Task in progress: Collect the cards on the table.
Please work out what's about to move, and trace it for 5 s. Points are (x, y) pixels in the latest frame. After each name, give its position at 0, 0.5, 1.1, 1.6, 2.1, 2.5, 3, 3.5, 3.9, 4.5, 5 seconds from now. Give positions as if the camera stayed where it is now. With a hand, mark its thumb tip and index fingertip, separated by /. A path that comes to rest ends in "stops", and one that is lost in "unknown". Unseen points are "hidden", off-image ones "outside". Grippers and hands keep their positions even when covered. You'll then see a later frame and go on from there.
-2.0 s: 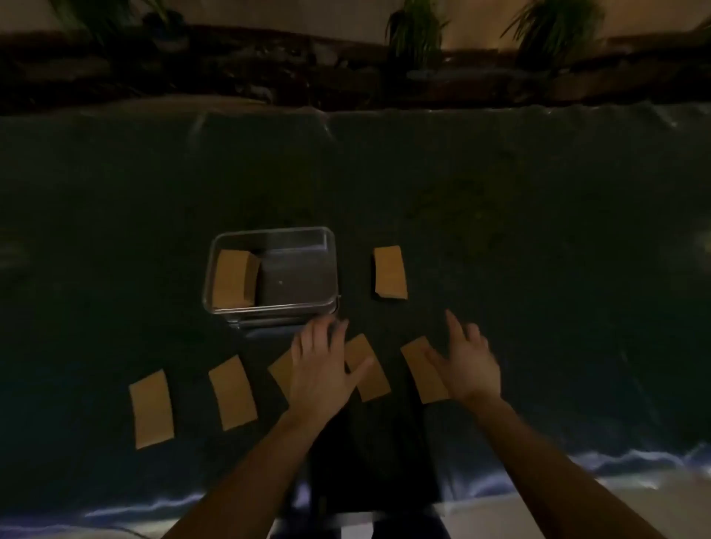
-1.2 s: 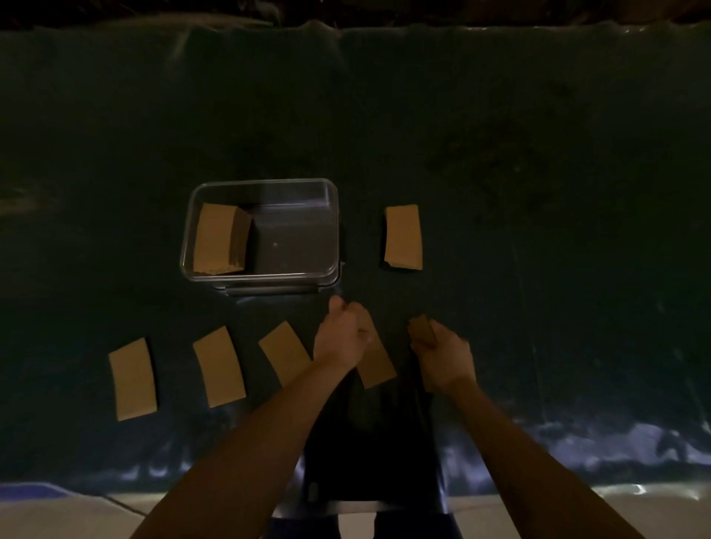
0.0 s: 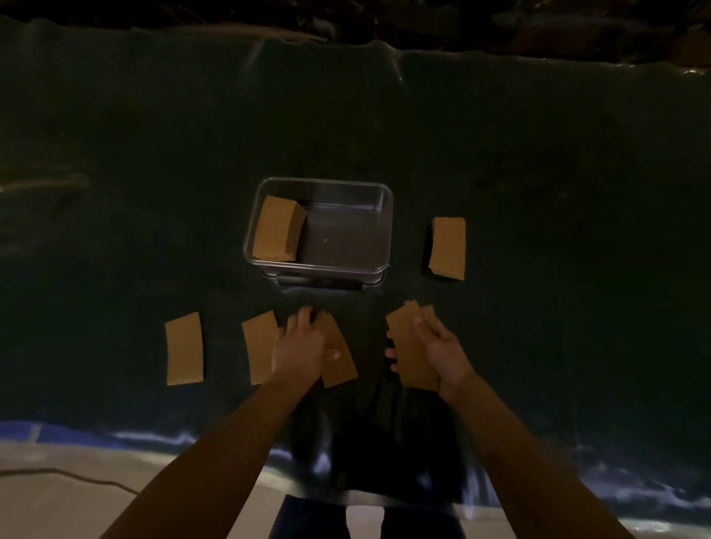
brown cardboard card: (414, 347) (417, 349) (397, 348) (387, 351) (326, 356) (317, 361) (324, 356) (274, 324) (247, 333) (247, 330) (273, 312)
brown cardboard card: (334, 351) (323, 348) (282, 362) (267, 355) (298, 343) (298, 343) hidden hidden hidden hidden hidden
brown cardboard card: (184, 349) (184, 349) (184, 349) (184, 349) (184, 349) (184, 349) (184, 349) (184, 349) (186, 348) (212, 336) (285, 308)
left hand: (339, 350)/(322, 309) (307, 329)/(308, 326) (275, 347)/(276, 335) (268, 344)/(267, 326) (297, 323)/(302, 309) (308, 321)/(307, 290) (342, 396)/(324, 275) (235, 357)/(218, 309) (207, 378)/(186, 342) (192, 342)/(186, 311) (266, 305)/(276, 293)
right hand: (414, 315)/(406, 314) (409, 321)/(404, 305) (386, 319)/(383, 306) (378, 323)/(373, 307) (321, 302)/(307, 301) (323, 301)/(302, 312) (294, 315)/(293, 311) (270, 317)/(271, 308) (249, 330)/(249, 323) (238, 312)/(246, 303) (266, 293)/(281, 275)

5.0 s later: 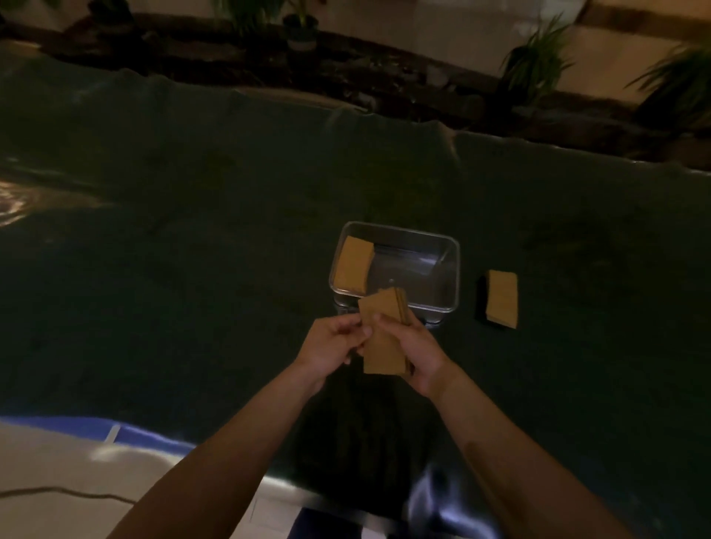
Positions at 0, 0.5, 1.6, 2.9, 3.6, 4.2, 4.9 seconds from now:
brown cardboard card: (384, 332) (463, 335) (549, 292) hidden hidden hidden hidden
stack of brown cardboard cards: (502, 298) (502, 298) hidden (503, 293) (503, 300) (507, 297) (484, 344)
left hand: (367, 328)/(376, 318) (462, 313)/(448, 284) (580, 275)/(565, 258) (491, 286)/(495, 294) (501, 288)/(481, 296) (499, 281)/(480, 287) (466, 352)/(475, 323)
right hand: (373, 316)/(378, 303) (453, 313)/(453, 302) (530, 281)/(534, 266) (507, 290)/(508, 296) (504, 293)/(502, 304) (502, 288)/(502, 293) (465, 356)/(480, 332)

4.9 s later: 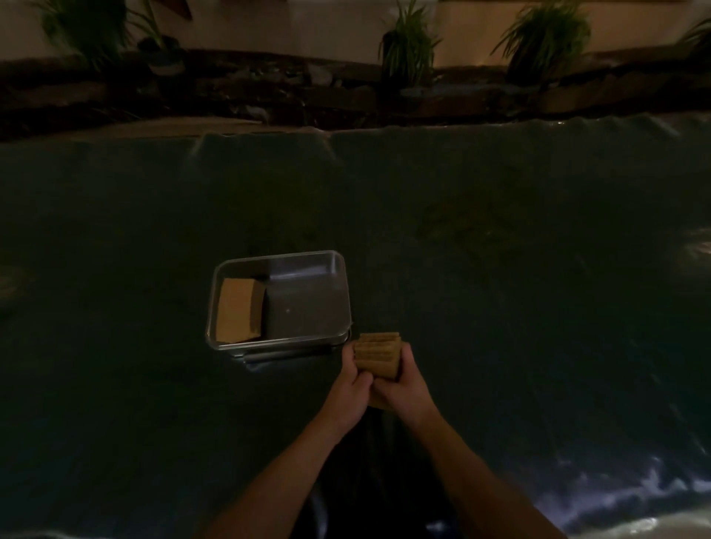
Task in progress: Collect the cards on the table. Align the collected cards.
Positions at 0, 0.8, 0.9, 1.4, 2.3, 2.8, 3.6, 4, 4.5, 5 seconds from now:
stack of brown cardboard cards: (379, 362) (285, 437) (276, 442) (279, 449) (262, 455) (274, 461) (271, 460) (266, 461) (275, 458) (269, 459)
left hand: (367, 373)/(369, 340) (282, 421)/(282, 415) (277, 425)/(276, 420) (274, 423)/(280, 420) (251, 437)/(254, 439) (237, 438)/(255, 428) (237, 445)/(248, 445) (255, 491)/(251, 450) (253, 483)/(250, 450) (250, 482)/(246, 449)
right hand: (364, 381)/(374, 349) (273, 453)/(286, 417) (268, 455)/(279, 421) (259, 466)/(280, 430) (266, 478)/(267, 438) (270, 478)/(278, 447) (276, 473)/(289, 440) (275, 476)/(290, 443) (285, 479)/(306, 440) (284, 471)/(304, 444)

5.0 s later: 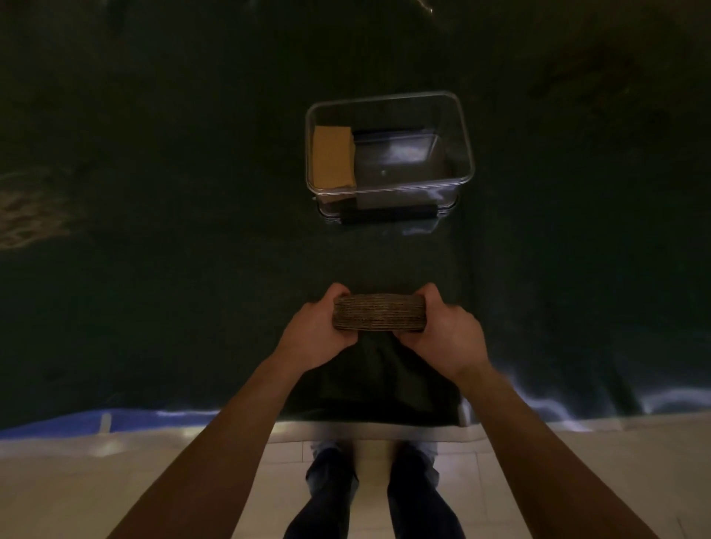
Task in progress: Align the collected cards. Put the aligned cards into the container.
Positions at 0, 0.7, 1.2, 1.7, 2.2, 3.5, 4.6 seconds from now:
stack of brown cardboard cards: (380, 312) (383, 315) (383, 317) (388, 313) (385, 309) (381, 308) (381, 282)
left hand: (360, 333)/(356, 300) (358, 332)/(353, 303) (323, 315)/(314, 282) (363, 310)/(356, 284) (357, 332)/(357, 295) (362, 332)/(349, 305) (379, 233)/(365, 230)
right hand: (396, 325)/(417, 300) (398, 326)/(421, 302) (398, 329)/(415, 298) (399, 326)/(418, 296) (398, 325)/(418, 296) (391, 332)/(415, 306) (379, 229)/(378, 235)

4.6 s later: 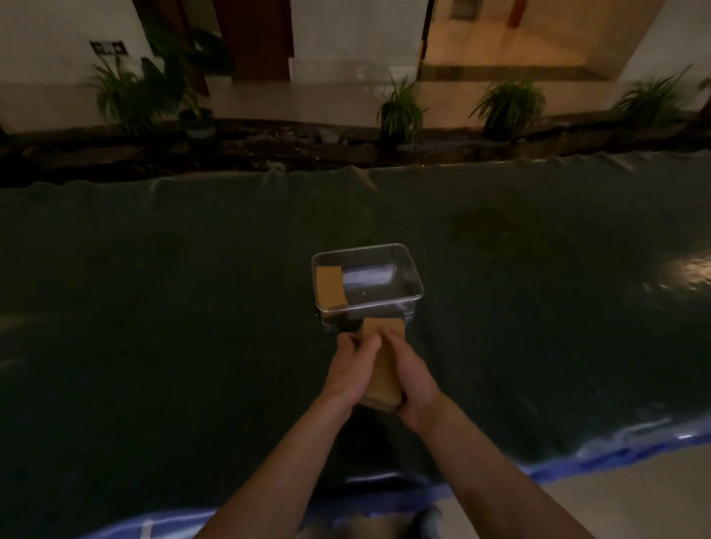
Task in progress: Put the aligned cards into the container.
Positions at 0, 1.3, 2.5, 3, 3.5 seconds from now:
stack of brown cardboard cards: (383, 362) (406, 246) (397, 283) stops
left hand: (380, 333)/(369, 333) (399, 233)/(392, 239) (388, 277)/(388, 281) (386, 283)/(392, 289) (387, 281)/(394, 290)
right hand: (381, 331)/(376, 335) (423, 219)/(414, 234) (407, 269)/(404, 263) stops

